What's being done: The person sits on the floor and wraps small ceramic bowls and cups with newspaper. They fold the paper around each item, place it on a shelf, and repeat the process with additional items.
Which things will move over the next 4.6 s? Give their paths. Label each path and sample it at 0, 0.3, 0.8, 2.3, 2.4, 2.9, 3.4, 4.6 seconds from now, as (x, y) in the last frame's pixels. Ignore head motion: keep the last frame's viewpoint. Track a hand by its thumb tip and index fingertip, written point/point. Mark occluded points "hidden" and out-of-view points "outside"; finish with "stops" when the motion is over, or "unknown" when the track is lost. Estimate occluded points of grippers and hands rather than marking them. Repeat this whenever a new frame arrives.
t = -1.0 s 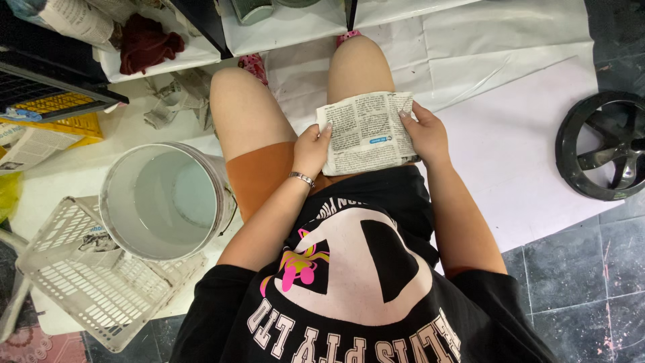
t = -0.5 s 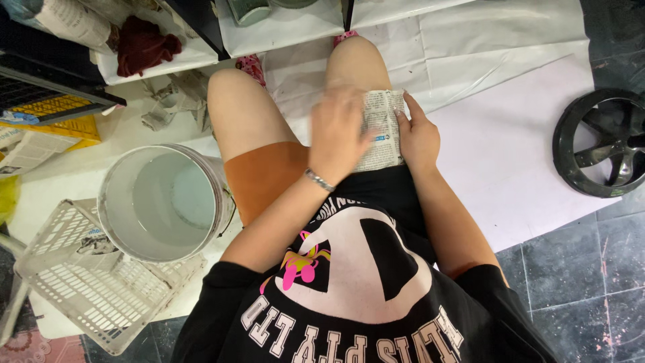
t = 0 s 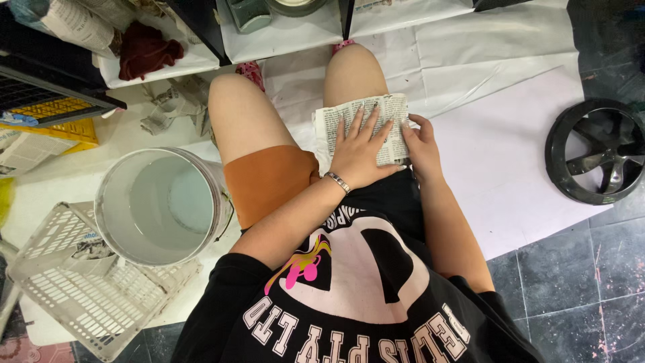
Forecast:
folded newspaper sheet: (365, 131) (369, 136) (382, 140) (376, 142) (376, 143) (347, 102) (360, 69) (422, 4)
left hand: (396, 169)/(390, 120) (398, 180)/(391, 126) (362, 178)/(391, 159) (353, 139)/(334, 153) (354, 141)/(337, 154) (329, 121)/(333, 118) (337, 118)/(335, 117) (362, 111)/(368, 100)
right hand: (403, 128)/(409, 116) (409, 141)/(415, 120) (410, 202)/(458, 148) (400, 157)/(407, 158) (400, 159)/(407, 158) (382, 157)/(377, 132) (373, 100)/(363, 95) (439, 53)/(437, 55)

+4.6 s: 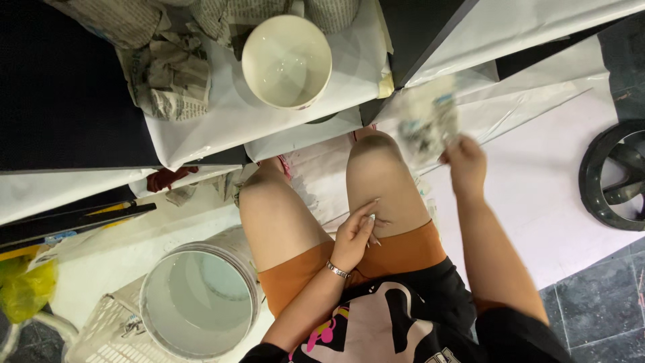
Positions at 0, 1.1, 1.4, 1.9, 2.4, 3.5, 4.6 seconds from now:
folded newspaper sheet: (427, 121) (431, 98) stops
small newspaper-wrapped bundle: (169, 79) (169, 79) (169, 79) (187, 108) (193, 124) (328, 208) (334, 208)
left hand: (372, 219)/(377, 202) (364, 214)/(377, 206) (363, 215)/(379, 211) (364, 218)/(377, 214) (362, 217)/(372, 218) (315, 217)/(318, 189) (315, 207)/(315, 195)
right hand: (448, 143)/(445, 141) (457, 101)/(469, 83) (391, 170)/(374, 154) (192, 146)/(159, 99) (194, 173)/(173, 126) (337, 212)/(338, 193) (360, 214)/(360, 215)

